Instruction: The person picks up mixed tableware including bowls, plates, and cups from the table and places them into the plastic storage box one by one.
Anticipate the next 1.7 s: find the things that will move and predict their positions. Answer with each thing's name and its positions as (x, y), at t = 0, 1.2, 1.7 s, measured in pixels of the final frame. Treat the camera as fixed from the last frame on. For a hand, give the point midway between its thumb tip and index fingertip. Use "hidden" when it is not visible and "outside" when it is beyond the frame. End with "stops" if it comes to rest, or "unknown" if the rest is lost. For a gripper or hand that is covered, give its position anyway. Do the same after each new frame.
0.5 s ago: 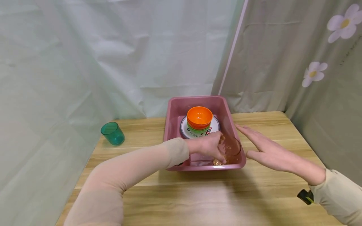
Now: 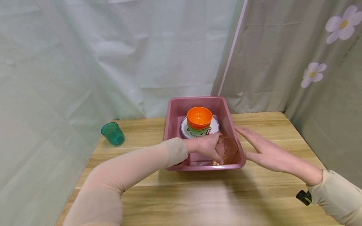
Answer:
left hand: (218, 150) (189, 137) (170, 132)
right hand: (232, 139) (224, 139) (212, 135)

